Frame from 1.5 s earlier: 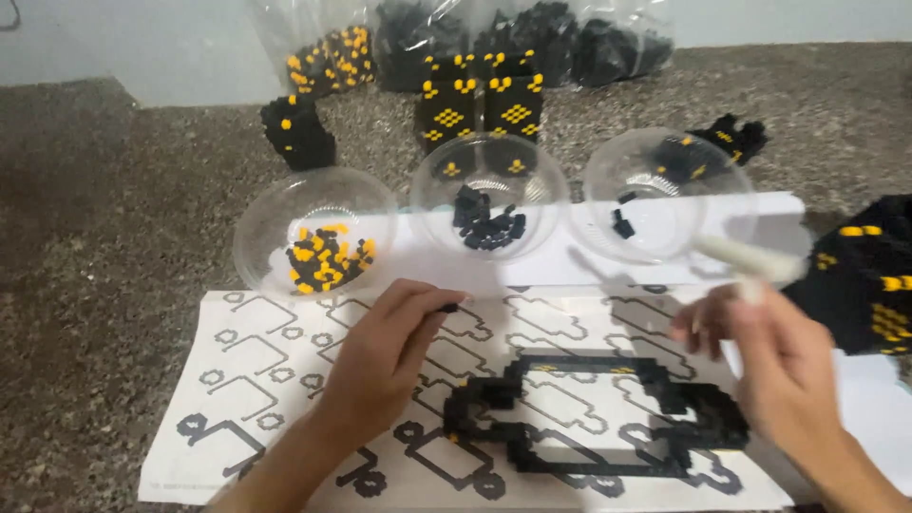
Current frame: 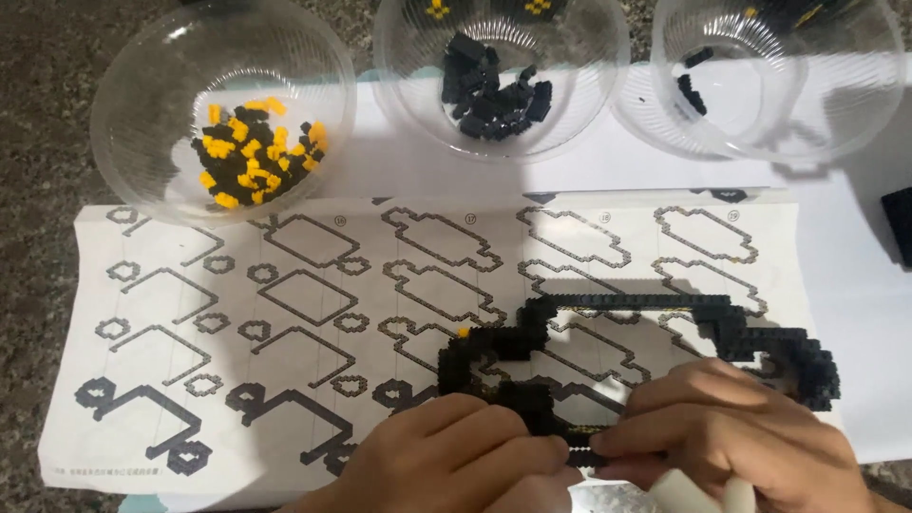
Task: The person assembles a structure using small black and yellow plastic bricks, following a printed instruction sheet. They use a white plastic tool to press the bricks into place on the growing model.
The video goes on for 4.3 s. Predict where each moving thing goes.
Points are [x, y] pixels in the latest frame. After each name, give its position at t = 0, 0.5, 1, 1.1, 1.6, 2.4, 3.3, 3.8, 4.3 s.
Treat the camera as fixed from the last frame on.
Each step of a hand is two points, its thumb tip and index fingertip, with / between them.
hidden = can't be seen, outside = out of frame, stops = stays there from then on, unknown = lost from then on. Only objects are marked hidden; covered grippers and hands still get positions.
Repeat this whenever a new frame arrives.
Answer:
white plastic hammer tool: [708, 500] [676, 487] [665, 473] [664, 475] [660, 475] [659, 481] [654, 475] [656, 471] [648, 467]
left hand: [563, 508]/[551, 494] [559, 485]/[533, 491] [563, 462]/[538, 481] [560, 460]/[537, 479] [571, 463]/[541, 477] [569, 462]/[548, 489] [574, 453]/[555, 480] [565, 445]/[549, 473] [584, 447]/[550, 477]
right hand: [655, 443]/[674, 507] [655, 449]/[633, 479] [670, 429]/[665, 494] [674, 429]/[675, 491] [667, 443]/[682, 489] [656, 455]/[681, 485] [671, 466]/[679, 486] [653, 456]/[675, 484] [666, 459]/[664, 477]

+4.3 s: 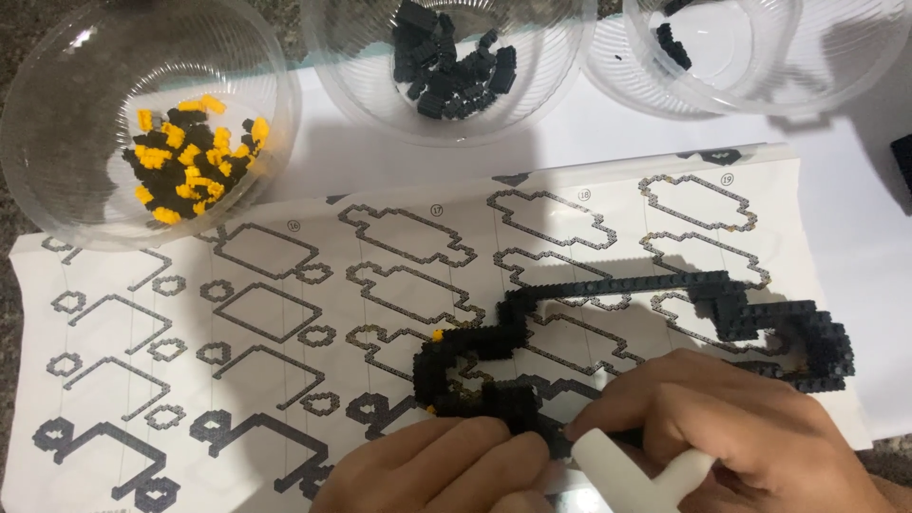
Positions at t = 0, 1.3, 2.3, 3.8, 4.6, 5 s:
white plastic hammer tool: [644, 479] [628, 443] [634, 389] [621, 490] outside outside
black brick ring-shaped frame model: [630, 355] [632, 348] [597, 319] [620, 363] [576, 352] [569, 343]
left hand: [568, 466]/[533, 500] [534, 455]/[527, 400] [524, 421]/[508, 385] [519, 482]/[537, 448] [512, 448]/[520, 429] [522, 444]/[538, 405]
right hand: [661, 477]/[664, 483] [700, 510]/[661, 448] [683, 490]/[647, 436] outside/[662, 461] outside outside/[860, 193]

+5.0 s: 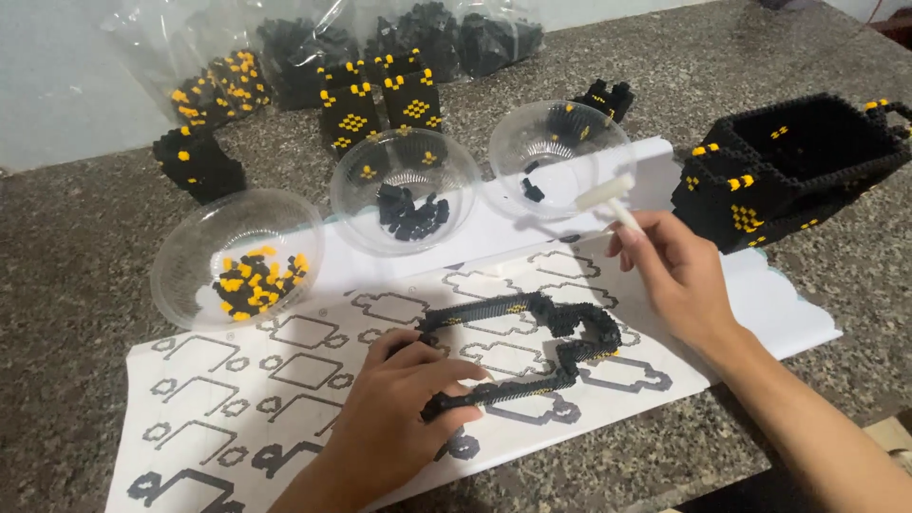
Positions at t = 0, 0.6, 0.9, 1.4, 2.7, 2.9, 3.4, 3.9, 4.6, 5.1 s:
white plastic hammer tool: [616, 207] [635, 199] [626, 158] [621, 142] [589, 176] [586, 177] [601, 168] [608, 161] [589, 204] [685, 179]
small black brick: hidden hidden hidden hidden [414, 225] [405, 292] [419, 333] [419, 338] hidden hidden
left hand: [478, 411]/[480, 377] [484, 411]/[479, 390] [489, 407]/[485, 394] [490, 412]/[492, 398] [392, 240]/[411, 221] [393, 299]/[401, 286] [408, 341]/[412, 327] [409, 345]/[412, 326] [415, 347]/[420, 333] [435, 376]/[463, 347]
right hand: [626, 233]/[613, 241] [643, 228]/[636, 252] [594, 198]/[615, 205] [616, 163]/[612, 196] [594, 200]/[594, 224] [595, 198]/[587, 223] [603, 189]/[592, 210] [609, 183]/[598, 211] [590, 225]/[560, 214] [655, 213]/[650, 238]

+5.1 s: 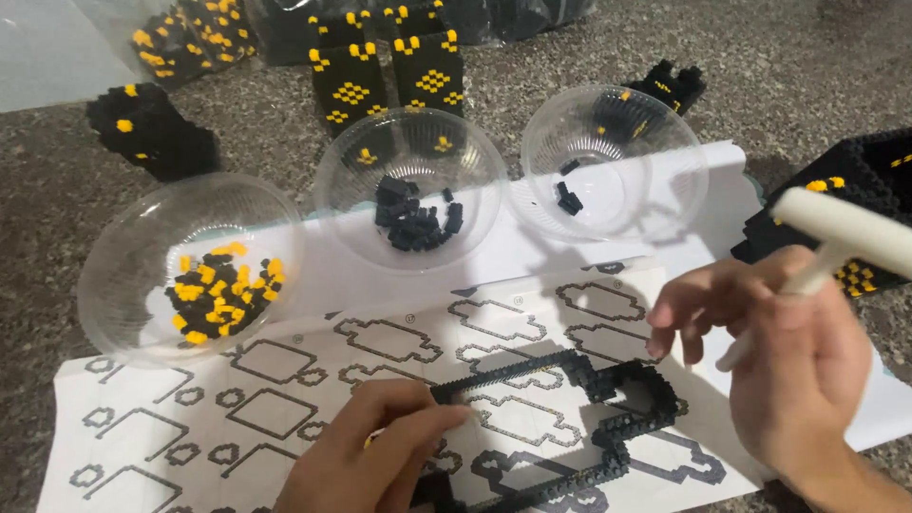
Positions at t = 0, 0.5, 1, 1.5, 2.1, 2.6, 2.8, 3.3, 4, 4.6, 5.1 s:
white plastic hammer tool: [829, 254] [852, 250] [759, 345] [710, 335] [577, 512] [608, 506] [609, 505] [597, 505] [593, 510] [579, 503] [593, 510]
black brick ring-shaped frame model: [524, 439] [527, 439] [512, 449] [499, 448] [514, 435] [516, 431] [519, 429] [520, 431] [518, 429] [510, 432] [510, 433]
left hand: [432, 457]/[470, 423] [424, 433]/[452, 411] [433, 467]/[443, 446] outside outside outside outside outside [459, 512]/outside [455, 488]/outside outside
right hand: [775, 300]/[749, 321] [827, 282]/[777, 305] [731, 297]/[689, 336] [657, 450]/[604, 409] outside/[536, 508] outside/[544, 485] outside/[545, 479] outside/[538, 477] outside/[536, 487] outside/[508, 500] outside/[533, 496]

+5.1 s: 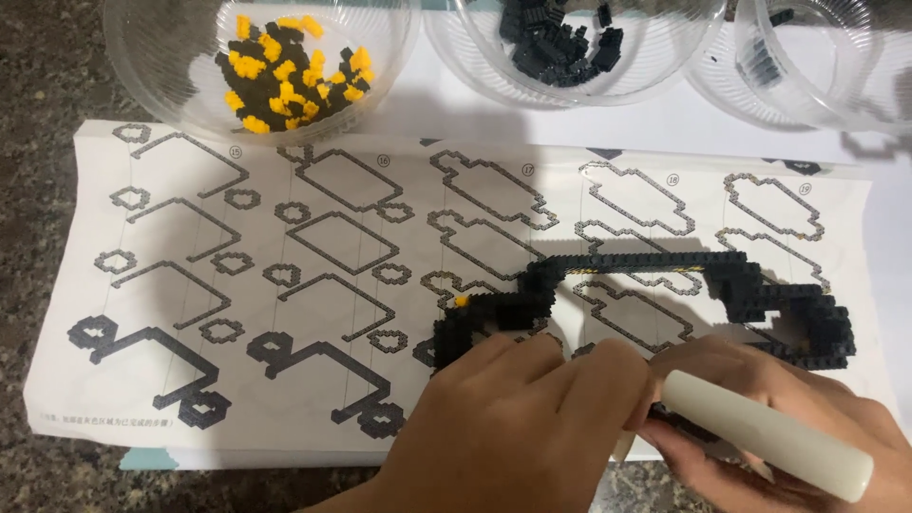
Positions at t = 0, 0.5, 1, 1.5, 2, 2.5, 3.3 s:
left hand: [703, 503]/[593, 433] [661, 440]/[598, 418] [639, 402]/[589, 432] [702, 469]/[588, 437] [713, 476]/[585, 438] [679, 398]/[592, 433] [722, 504]/[591, 442]
right hand: [641, 432]/[671, 402] [642, 434]/[638, 391] [648, 435]/[659, 403] [645, 432]/[654, 384] [640, 433]/[656, 395] [646, 438]/[655, 384] [643, 434]/[665, 402]

